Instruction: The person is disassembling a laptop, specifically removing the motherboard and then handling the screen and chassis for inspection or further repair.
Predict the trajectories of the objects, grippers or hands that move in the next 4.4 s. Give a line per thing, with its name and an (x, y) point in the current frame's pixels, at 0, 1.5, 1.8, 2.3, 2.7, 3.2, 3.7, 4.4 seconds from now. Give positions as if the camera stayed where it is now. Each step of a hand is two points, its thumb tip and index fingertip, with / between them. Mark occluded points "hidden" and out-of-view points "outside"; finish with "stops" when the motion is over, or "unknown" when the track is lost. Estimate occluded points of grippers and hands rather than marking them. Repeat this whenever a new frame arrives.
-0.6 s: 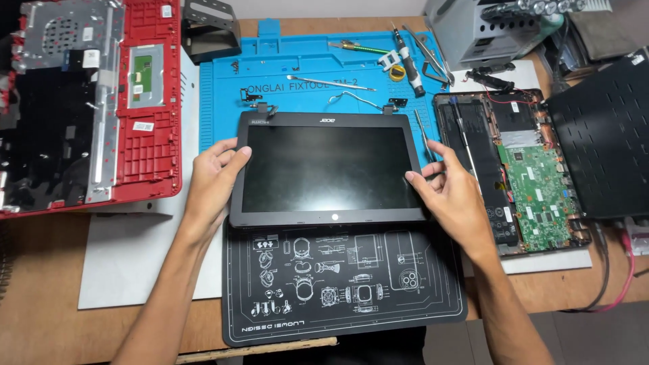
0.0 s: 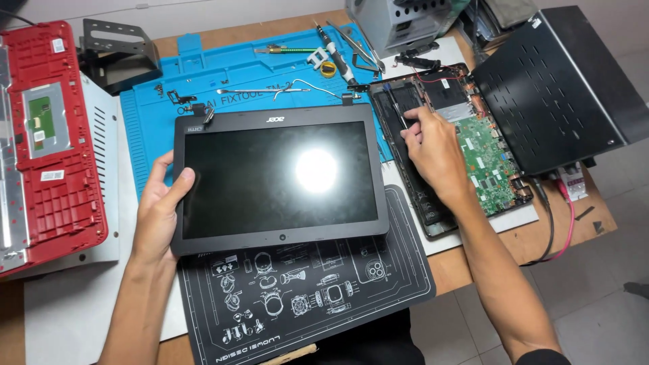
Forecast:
black Acer laptop screen assembly: (278, 178) (456, 173) (448, 163) (443, 158) (443, 157) (438, 154) (433, 168) (433, 168)
black screwdriver with blue cap: (399, 113) (550, 225) (537, 210) (518, 207) (512, 203) (518, 198) (296, 94) (79, 129)
red laptop keyboard top case: (36, 147) (36, 147) (36, 147) (36, 147) (36, 147) (36, 147) (36, 147) (22, 153)
left hand: (189, 171)/(185, 151) (420, 100)/(401, 103) (397, 90)/(403, 92) (407, 83)/(415, 80) (414, 83)/(416, 76) (408, 89)/(410, 77) (233, 87)/(214, 83) outside
right hand: (405, 136)/(406, 119) (512, 240)/(512, 249) (504, 223)/(505, 235) (493, 219)/(492, 229) (491, 217)/(494, 232) (505, 214)/(507, 235) (303, 131)/(306, 155) (62, 161)/(87, 153)

